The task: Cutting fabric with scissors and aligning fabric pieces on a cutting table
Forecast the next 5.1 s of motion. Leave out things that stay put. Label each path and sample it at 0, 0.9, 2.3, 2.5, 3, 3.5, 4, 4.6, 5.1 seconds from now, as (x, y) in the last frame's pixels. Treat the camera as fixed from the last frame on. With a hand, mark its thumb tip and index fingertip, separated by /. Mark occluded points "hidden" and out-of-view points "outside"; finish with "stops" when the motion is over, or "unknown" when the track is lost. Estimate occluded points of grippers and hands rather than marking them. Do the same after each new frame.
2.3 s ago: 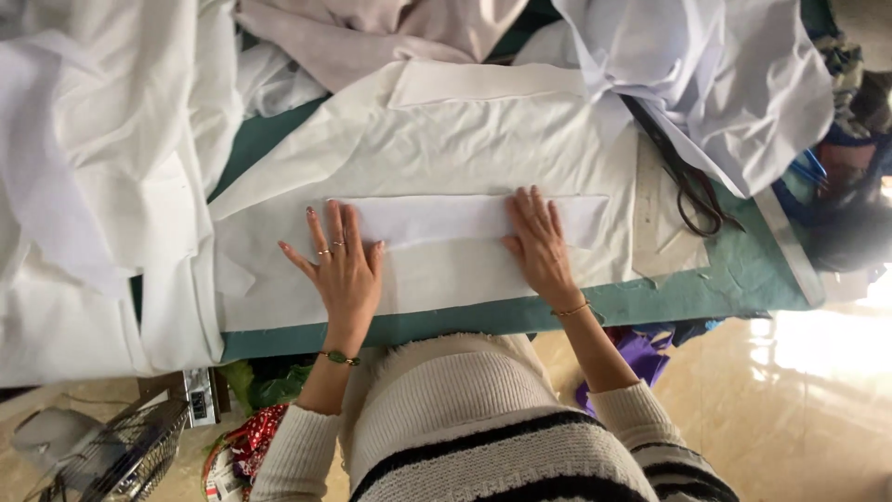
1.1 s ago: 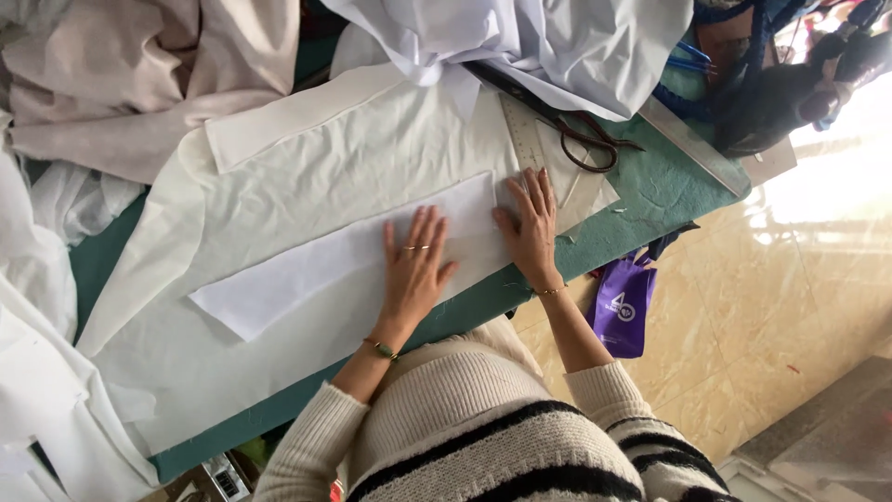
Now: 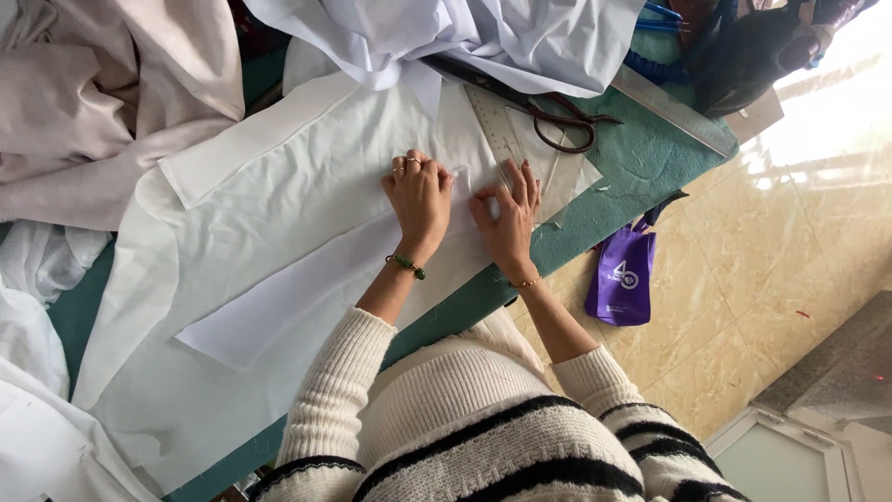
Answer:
pale lavender-white fabric strip: (329, 268) (334, 269) (332, 266) (333, 265) (332, 265) (336, 267) (322, 277) (315, 283) (313, 290)
left hand: (450, 181)/(442, 180) (462, 180)/(459, 176) (458, 230)/(456, 211) (477, 244)/(451, 209) (471, 244)/(446, 207) (389, 281)/(335, 265) (352, 294)/(301, 287) (282, 325)/(227, 327) (244, 370)/(209, 370)
right hand: (472, 199)/(481, 197) (483, 182)/(476, 156) (551, 263)/(553, 234) (503, 262)/(501, 223) (466, 208)/(457, 165) (469, 209)/(455, 173) (353, 302)/(329, 281) (336, 306)/(314, 279) (301, 325)/(274, 315)

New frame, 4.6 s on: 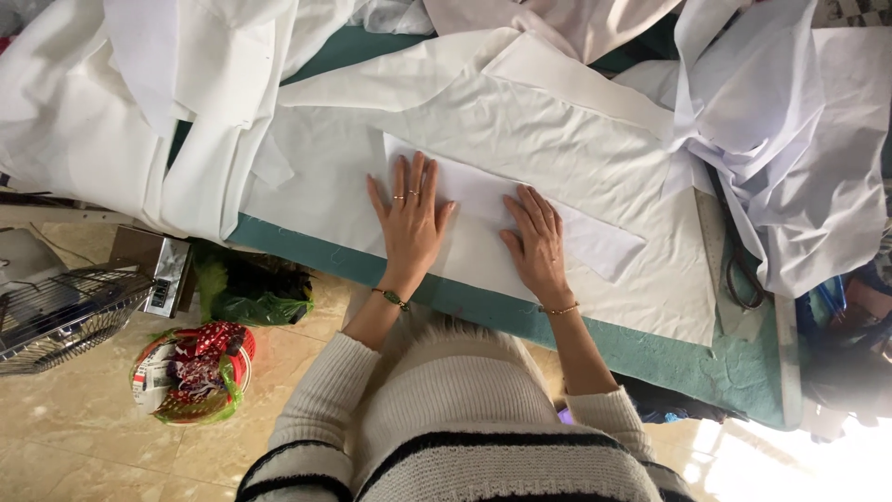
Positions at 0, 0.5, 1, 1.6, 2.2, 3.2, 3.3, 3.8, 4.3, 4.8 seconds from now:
left hand: (452, 201)/(433, 163) (402, 200)/(391, 174) (393, 180)/(390, 168) (387, 151)/(375, 148) (379, 138)/(368, 137) (387, 140)/(374, 134) (386, 139)/(374, 134) (384, 146)/(370, 138) (392, 162)/(367, 139) (391, 192)/(366, 141)
right hand: (499, 230)/(506, 199) (463, 216)/(463, 191) (422, 187)/(410, 160) (417, 186)/(401, 156) (406, 181)/(394, 144) (449, 205)/(468, 179) (455, 203)/(474, 179) (404, 196)/(408, 163) (403, 183)/(392, 149) (396, 195)/(389, 150)

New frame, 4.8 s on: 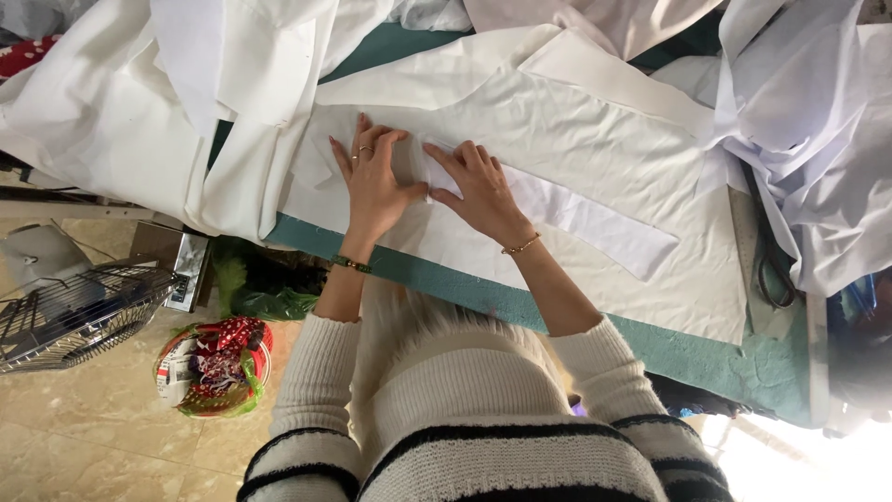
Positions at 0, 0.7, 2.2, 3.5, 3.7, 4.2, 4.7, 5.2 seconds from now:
left hand: (428, 190)/(405, 139) (438, 206)/(432, 174) (437, 177)/(428, 146) (415, 144)/(400, 122) stops
right hand: (433, 194)/(428, 148) (433, 204)/(424, 148) (446, 193)/(440, 168) (419, 196)/(429, 154) stops

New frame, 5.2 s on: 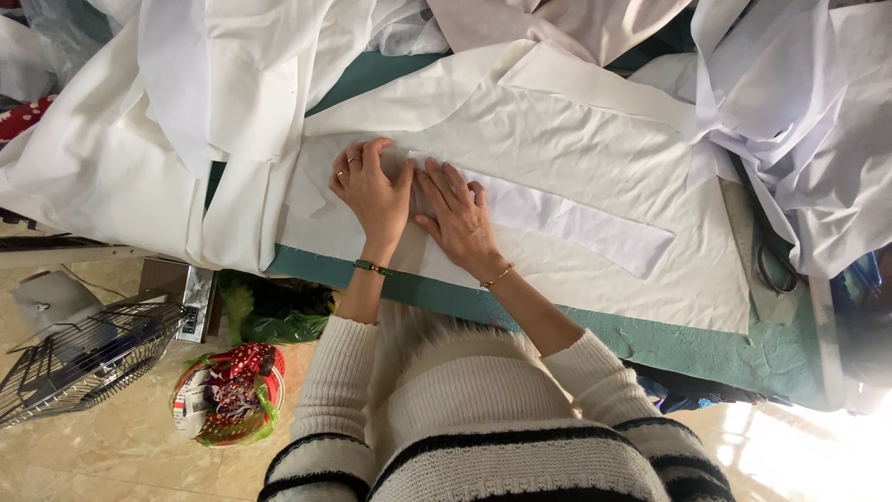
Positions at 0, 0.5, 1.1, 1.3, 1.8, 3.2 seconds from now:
left hand: (407, 164)/(386, 145) (457, 198)/(450, 159) (495, 225)/(487, 180) (498, 225)/(484, 181) (452, 219)/(433, 177) (400, 219)/(420, 197)
right hand: (411, 217)/(420, 173) (528, 246)/(552, 209) (638, 258)/(664, 236) (648, 257)/(671, 236) (652, 260)/(673, 238) (774, 307)/(802, 295)

